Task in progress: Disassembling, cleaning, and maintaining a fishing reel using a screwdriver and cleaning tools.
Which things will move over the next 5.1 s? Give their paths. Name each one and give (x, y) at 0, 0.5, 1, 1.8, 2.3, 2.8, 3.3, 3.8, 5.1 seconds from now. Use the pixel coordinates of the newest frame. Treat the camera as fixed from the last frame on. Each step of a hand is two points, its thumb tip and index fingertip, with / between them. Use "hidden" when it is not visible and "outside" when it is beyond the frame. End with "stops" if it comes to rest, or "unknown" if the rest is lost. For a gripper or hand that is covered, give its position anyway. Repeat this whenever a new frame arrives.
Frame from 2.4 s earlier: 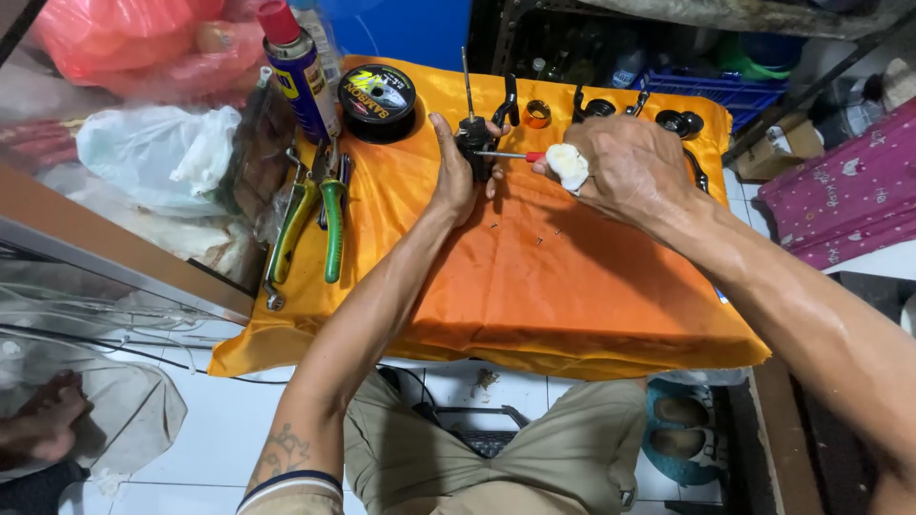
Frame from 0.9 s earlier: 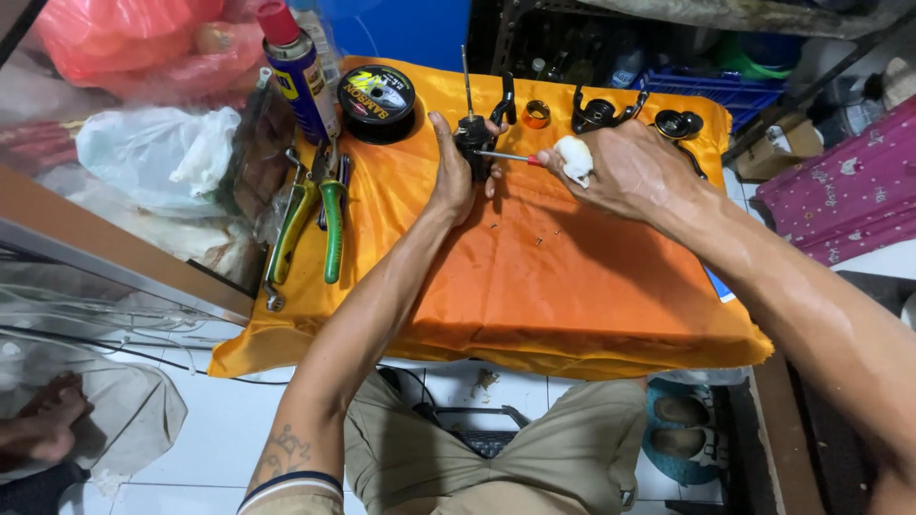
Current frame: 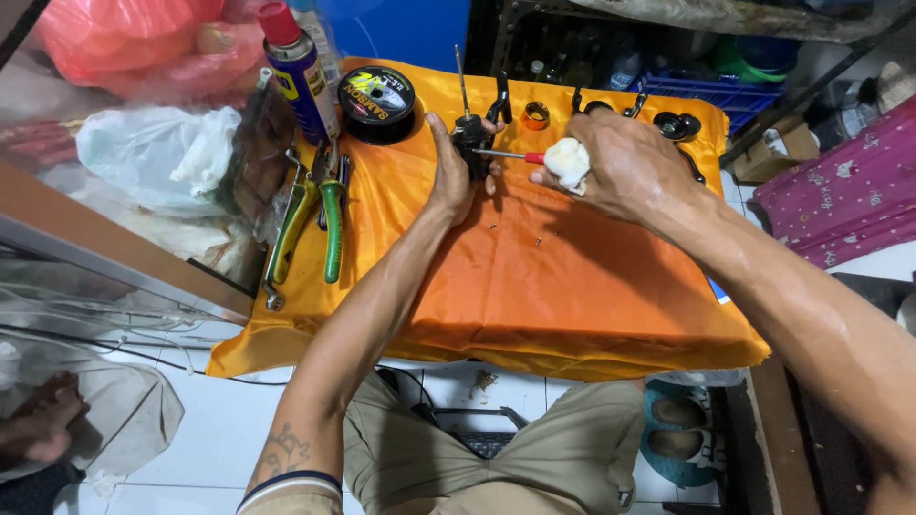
red-handled screwdriver: (534, 157) (559, 154) (559, 154) (559, 155) (556, 154) (555, 154) (554, 155) (553, 154) (657, 215)
crumpled white tissue: (567, 163) (599, 158) (607, 154) (595, 161) (596, 156) (602, 155) (595, 162) (598, 159) (671, 244)
left hand: (424, 116)/(497, 127) (441, 126)/(501, 127) (438, 128)/(503, 133) (433, 128)/(505, 133) (434, 130)/(502, 132) (432, 128)/(502, 130) (426, 127)/(499, 127) (428, 126)/(499, 127) (413, 123)/(494, 128)
right hand: (536, 174)/(569, 162) (570, 175)/(598, 167) (570, 166)/(601, 167) (570, 176)/(597, 154) (570, 179)/(595, 157) (577, 173)/(594, 161) (571, 182)/(590, 163) (568, 170)/(592, 164) (659, 243)/(674, 219)

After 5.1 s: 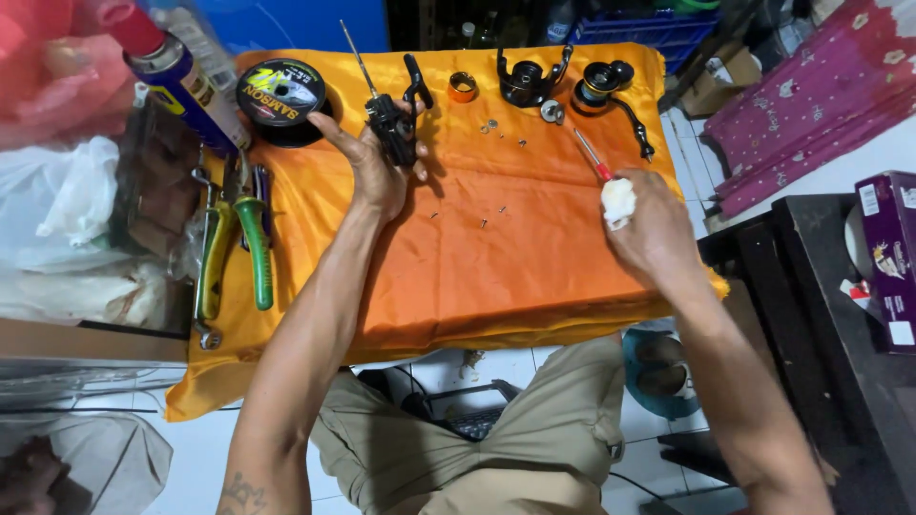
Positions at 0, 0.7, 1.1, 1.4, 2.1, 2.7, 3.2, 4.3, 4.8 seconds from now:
red-handled screwdriver: (603, 172) (596, 182) (608, 199) stops
crumpled white tissue: (618, 202) (604, 221) (483, 218) (305, 269) (258, 272) (224, 273) stops
left hand: (313, 123)/(408, 112) (296, 124)/(400, 100) (294, 120)/(404, 101) (300, 119)/(404, 102) (298, 120)/(401, 103) (320, 111)/(407, 94) (337, 102)/(423, 97) stops
right hand: (604, 204)/(616, 176) (564, 226)/(589, 204) (450, 191)/(429, 159) (257, 235)/(229, 224) (171, 318)/(179, 286) (401, 132)/(399, 119) (417, 123)/(413, 119) stops

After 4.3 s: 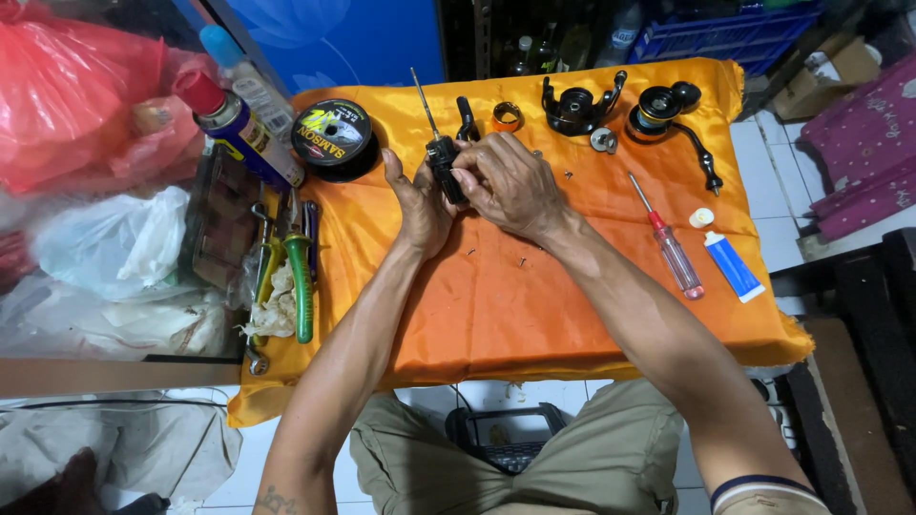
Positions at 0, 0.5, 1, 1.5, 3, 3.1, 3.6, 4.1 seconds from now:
black fishing reel body: (445, 166) (445, 167) (448, 165) (427, 159) (436, 155) stops
left hand: (386, 154)/(468, 142) (382, 150)/(467, 138) (384, 151)/(473, 143) (363, 145)/(445, 135) (419, 146)/(445, 125) (422, 149)/(445, 126) (435, 154)/(449, 132) (432, 151)/(443, 131)
right hand: (456, 171)/(456, 164) (458, 170)/(456, 161) (457, 172)/(456, 165) (477, 167)/(479, 162) (464, 182)/(459, 166) (465, 182)/(459, 168) (463, 182)/(461, 173) (463, 178)/(461, 179)

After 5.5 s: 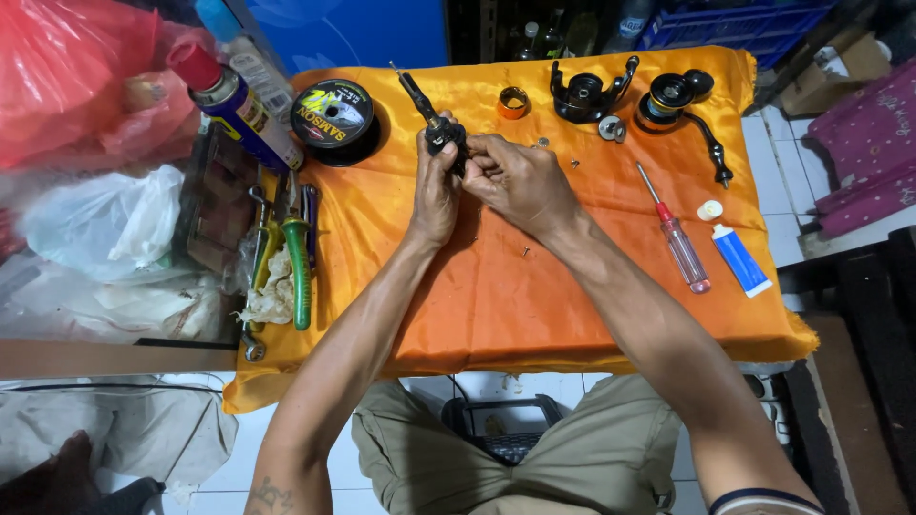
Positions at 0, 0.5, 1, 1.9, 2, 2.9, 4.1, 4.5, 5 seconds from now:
left hand: (449, 145)/(452, 126) (438, 141)/(444, 119) (443, 143)/(452, 126) (434, 135)/(447, 115) (437, 133)/(448, 113) (422, 128)/(442, 110) (405, 120)/(448, 102) (394, 120)/(455, 104) (399, 122)/(454, 109)
right hand: (473, 154)/(468, 149) (463, 153)/(462, 139) (466, 174)/(464, 122) (476, 165)/(472, 134) (473, 163)/(471, 134) (467, 161)/(453, 134) (454, 156)/(452, 135) (460, 156)/(459, 128) (463, 166)/(455, 152)

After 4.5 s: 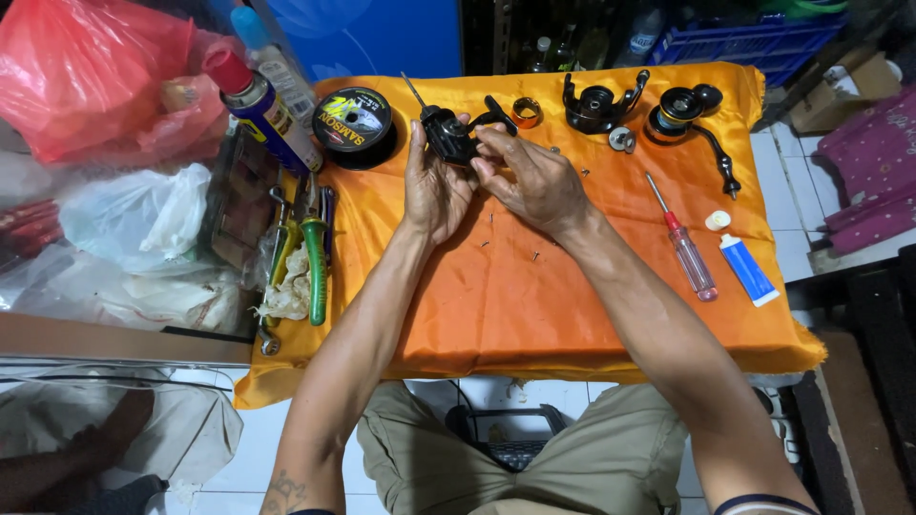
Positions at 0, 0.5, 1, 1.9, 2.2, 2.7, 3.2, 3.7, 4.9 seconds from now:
black fishing reel body: (448, 136) (448, 137) (453, 141) (446, 128) (382, 118) (386, 122) (387, 119) (388, 120) (403, 120)
thin U-shaped orange reel trim: hidden hidden hidden (460, 188) (460, 188) (460, 188) (422, 185) (433, 181) (424, 165)
left hand: (414, 124)/(472, 111) (418, 127)/(470, 116) (425, 128)/(470, 117) (424, 118)/(458, 103) (351, 112)/(393, 93) (357, 115)/(400, 100) (359, 112)/(399, 98) (359, 113)/(402, 98) (374, 111)/(416, 100)
right hand: (477, 160)/(477, 133) (479, 169)/(472, 156) (472, 179)/(473, 168) (489, 162)/(492, 153) (501, 153)/(504, 132) (470, 190)/(461, 173) (450, 194)/(431, 185) (447, 197)/(437, 191) (458, 174)/(474, 163)

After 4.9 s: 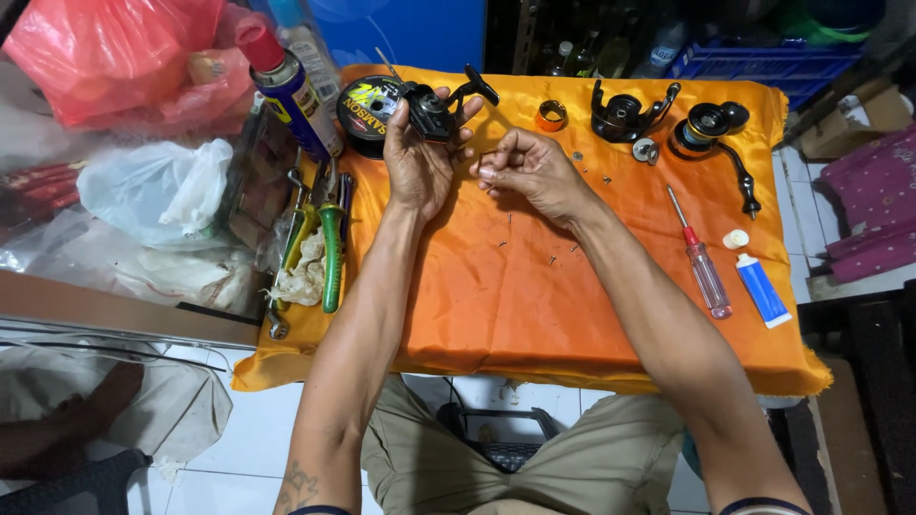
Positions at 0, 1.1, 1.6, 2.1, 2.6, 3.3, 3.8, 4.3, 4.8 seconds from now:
black fishing reel body: (431, 114) (447, 117) (448, 118) (448, 114) (453, 112) (457, 116) (455, 115) (452, 115) (442, 122)
thin U-shaped orange reel trim: (479, 166) (470, 145) (489, 134) (489, 136) (483, 136) (477, 141) (471, 139) (479, 143) (465, 160)
left hand: (403, 103)/(445, 95) (437, 107)/(455, 95) (424, 112)/(462, 102) (437, 117)/(466, 112) (440, 120)/(471, 94) (444, 124)/(464, 93) (442, 126)/(468, 94) (454, 131)/(466, 93) (439, 144)/(457, 92)
right hand: (482, 174)/(499, 164) (499, 150)/(493, 139) (511, 134)/(508, 128) (508, 142)/(502, 140) (499, 149)/(497, 144) (494, 148)/(489, 140) (498, 148)/(491, 140) (492, 148)/(487, 144) (471, 171)/(467, 163)

